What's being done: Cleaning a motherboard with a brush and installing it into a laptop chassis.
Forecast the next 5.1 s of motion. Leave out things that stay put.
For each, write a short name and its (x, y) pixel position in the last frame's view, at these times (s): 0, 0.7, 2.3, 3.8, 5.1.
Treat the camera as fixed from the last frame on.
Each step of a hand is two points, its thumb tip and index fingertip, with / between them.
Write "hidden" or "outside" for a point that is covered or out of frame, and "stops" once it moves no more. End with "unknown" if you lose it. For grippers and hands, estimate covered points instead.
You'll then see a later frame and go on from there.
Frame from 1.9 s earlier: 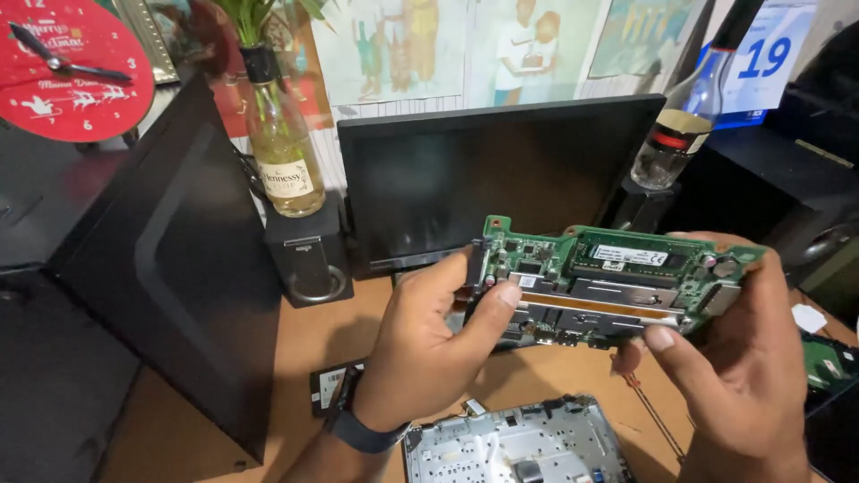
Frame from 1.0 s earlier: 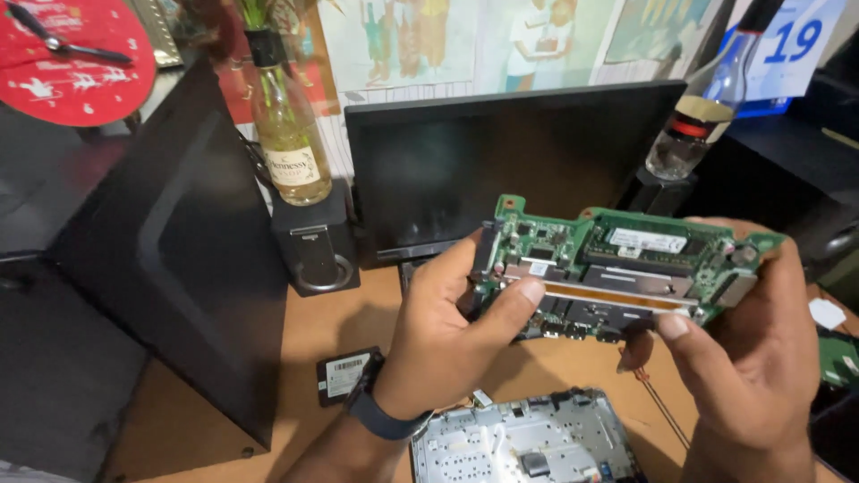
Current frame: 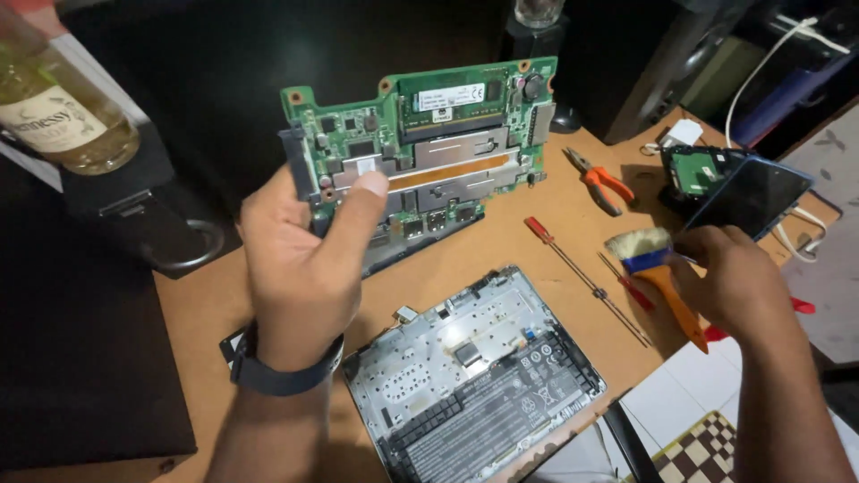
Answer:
green laptop motherboard: (423, 154) (528, 170) (515, 188) (475, 132) (493, 140)
orange and blue paintbrush: (658, 275) (728, 267) (706, 206) (621, 227) (586, 296)
left hand: (375, 171)/(382, 185) (469, 209)/(446, 264) (448, 205)/(434, 247) (417, 203)/(416, 242) (421, 205)/(415, 153)
right hand: (668, 261)/(677, 245) (711, 283)/(689, 302) (710, 216)/(724, 122) (566, 235)/(587, 279) (540, 344)/(531, 298)

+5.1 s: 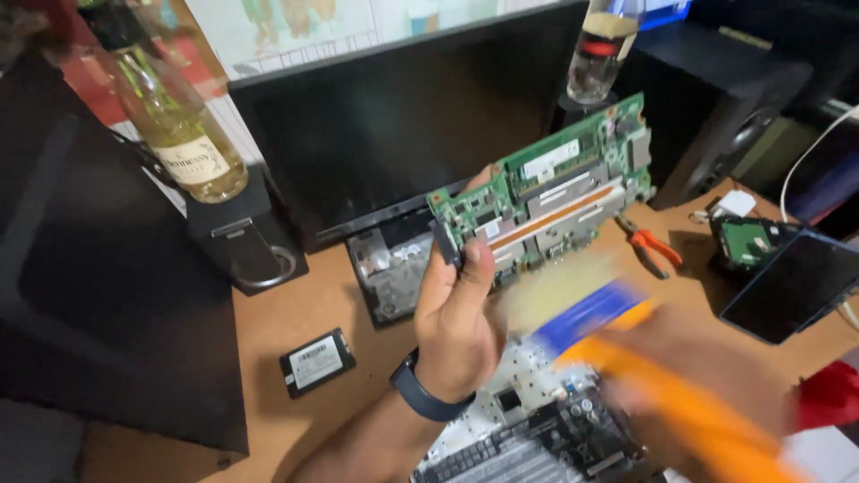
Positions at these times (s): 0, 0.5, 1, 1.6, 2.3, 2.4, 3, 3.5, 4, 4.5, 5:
green laptop motherboard: (544, 195) (538, 188) (536, 187) (547, 193) (529, 198) (534, 207) (512, 195) (510, 219) (523, 227) (529, 237) (559, 228)
orange and blue paintbrush: (624, 342) (682, 272) (694, 259) (594, 333) (823, 300) (642, 378) (750, 250) (731, 247) (740, 241) (663, 266) (618, 281)
left hand: (477, 244)/(473, 200) (478, 243)/(466, 186) (477, 246)/(476, 206) (479, 241)/(468, 188) (458, 227)/(453, 175) (461, 229)/(456, 179) (439, 212)/(447, 167) (451, 218)/(459, 171) (467, 222)/(474, 173) (495, 229)/(506, 188) (514, 261)/(529, 203)
right hand: (577, 385)/(570, 342) (660, 343)/(639, 319) (641, 333)/(599, 303) (605, 309)/(584, 298) outside (852, 271)/(840, 242) (741, 284)/(740, 276) (704, 295)/(683, 275) (679, 301)/(646, 281) (622, 296)/(598, 272) (601, 294)/(572, 279)

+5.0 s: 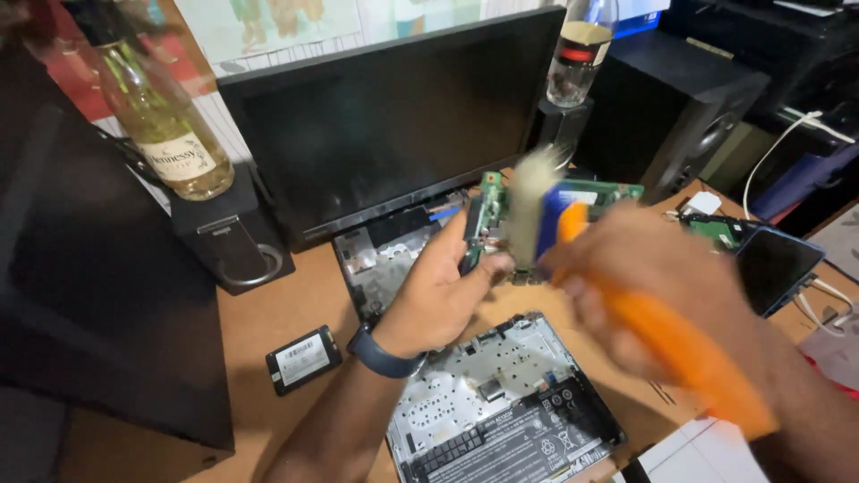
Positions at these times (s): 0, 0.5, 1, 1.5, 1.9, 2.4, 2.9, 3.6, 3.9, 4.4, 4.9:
green laptop motherboard: (544, 225) (564, 225) (555, 231) (522, 212) (491, 203) (486, 199) (481, 201) (497, 208) (488, 206) (497, 213) (492, 226)
orange and blue paintbrush: (597, 268) (584, 277) (572, 309) (696, 181) (568, 336) (657, 240) (692, 226) (599, 316) (606, 305) (601, 310) (637, 269)
left hand: (502, 256)/(516, 202) (519, 261)/(540, 221) (517, 254)/(533, 195) (491, 246)/(518, 196) (474, 240)/(507, 199) (482, 246)/(514, 207) (480, 244)/(506, 198) (496, 251)/(510, 204) (491, 246)/(510, 203) (497, 255)/(518, 209) (501, 264)/(524, 216)
right hand: (582, 280)/(556, 269) (584, 303)/(552, 292) (595, 326)/(568, 322) (634, 285)/(601, 282) (646, 362)/(602, 326) (661, 283)/(630, 222) (640, 248)/(638, 209) (602, 309)/(603, 284) (629, 302)/(624, 261) (608, 306)/(637, 270) (666, 249)/(654, 265)

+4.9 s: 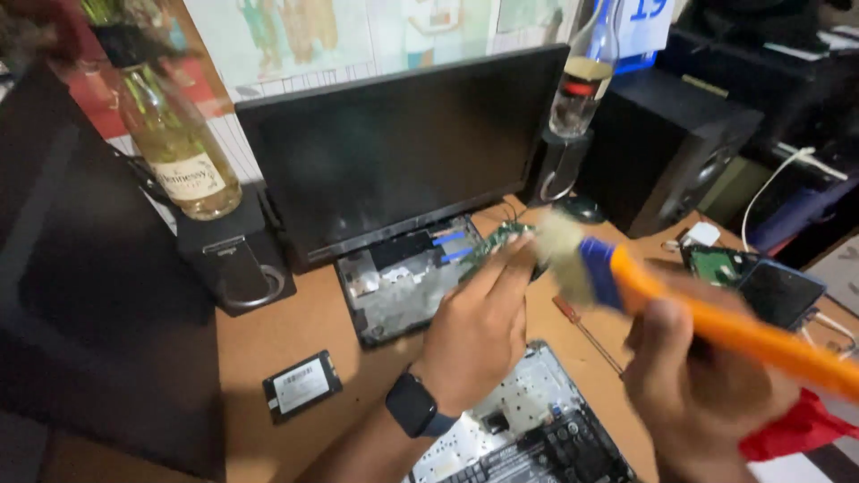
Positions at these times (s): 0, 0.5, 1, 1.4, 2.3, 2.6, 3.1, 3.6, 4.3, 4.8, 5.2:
green laptop motherboard: (505, 248) (506, 259) (507, 260) (499, 258) (505, 262) (512, 259) (545, 271) (557, 313) (574, 298) (588, 330) (572, 303)
orange and blue paintbrush: (651, 295) (665, 286) (671, 300) (620, 331) (651, 325) (631, 331) (702, 312) (727, 377) (738, 359) (709, 311) (713, 309)
left hand: (513, 287)/(537, 239) (522, 305)/(543, 249) (518, 306)/(544, 250) (521, 311)/(539, 256) (514, 309)/(541, 255) (521, 306)/(550, 257) (511, 292)/(543, 255) (523, 272)/(539, 232) (563, 313)/(571, 269) (617, 356)/(631, 283) (549, 328)/(594, 255)
right hand: (681, 276)/(667, 292) (611, 282)/(639, 264) (609, 289)/(615, 292) (577, 308)/(579, 292) (600, 307)/(605, 294) (599, 305)/(591, 300) (646, 300)/(668, 310) (685, 373)/(701, 356) (702, 364)/(658, 307) (675, 333)/(650, 298) (677, 319)/(658, 286)

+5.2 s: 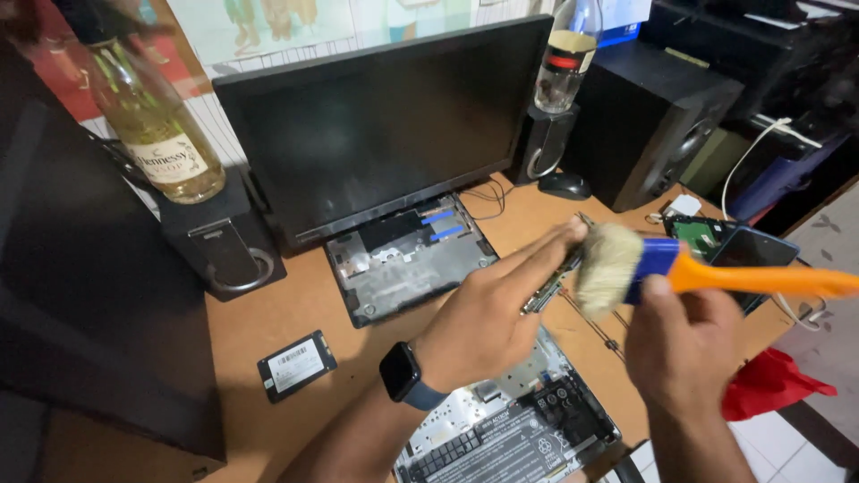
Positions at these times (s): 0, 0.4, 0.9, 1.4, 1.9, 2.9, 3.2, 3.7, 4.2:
green laptop motherboard: (557, 272) (522, 248) (516, 245) (487, 251) (431, 246) (538, 317) (525, 307) (499, 234) (526, 229)
orange and blue paintbrush: (691, 272) (625, 342) (582, 403) (745, 329) (695, 324) (668, 334) stops
left hand: (536, 299)/(578, 225) (521, 283)/(565, 218) (533, 298)/(555, 210) (498, 278)/(530, 214) (406, 198)/(401, 227) (525, 249)/(529, 257) (453, 267)/(454, 243) (389, 399)/(393, 368) (422, 415)/(425, 379)
right hand: (658, 285)/(640, 254) (596, 336)/(590, 324) (570, 382)/(555, 355) (725, 354)/(742, 337) (716, 343)/(717, 319) (588, 393)/(562, 342) (564, 355)/(557, 361) (533, 270)/(531, 261) (560, 263)/(554, 264)

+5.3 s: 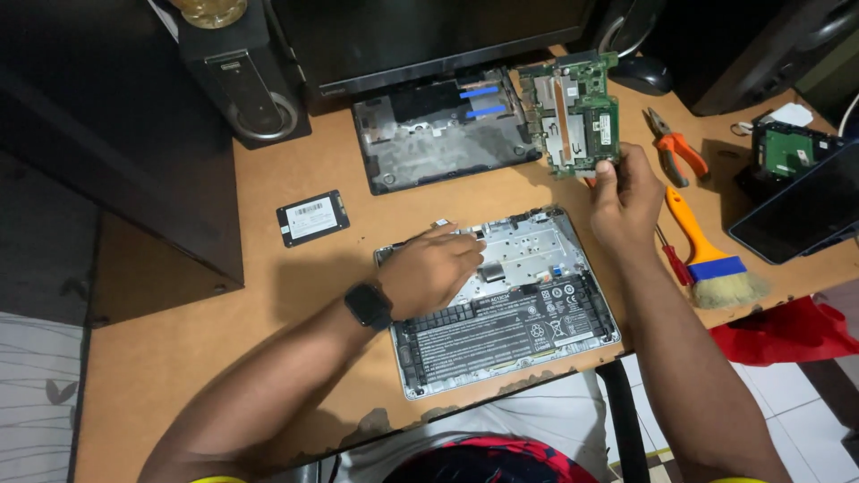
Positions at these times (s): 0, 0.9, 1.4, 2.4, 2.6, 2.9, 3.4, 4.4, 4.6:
left hand: (478, 272)/(482, 264) (490, 266)/(494, 233) (490, 242)/(489, 229) (490, 232)/(489, 229) (492, 230)/(488, 231) (494, 224)/(485, 229) (506, 226)/(497, 225) (502, 222)/(497, 224) (495, 216)/(498, 222)

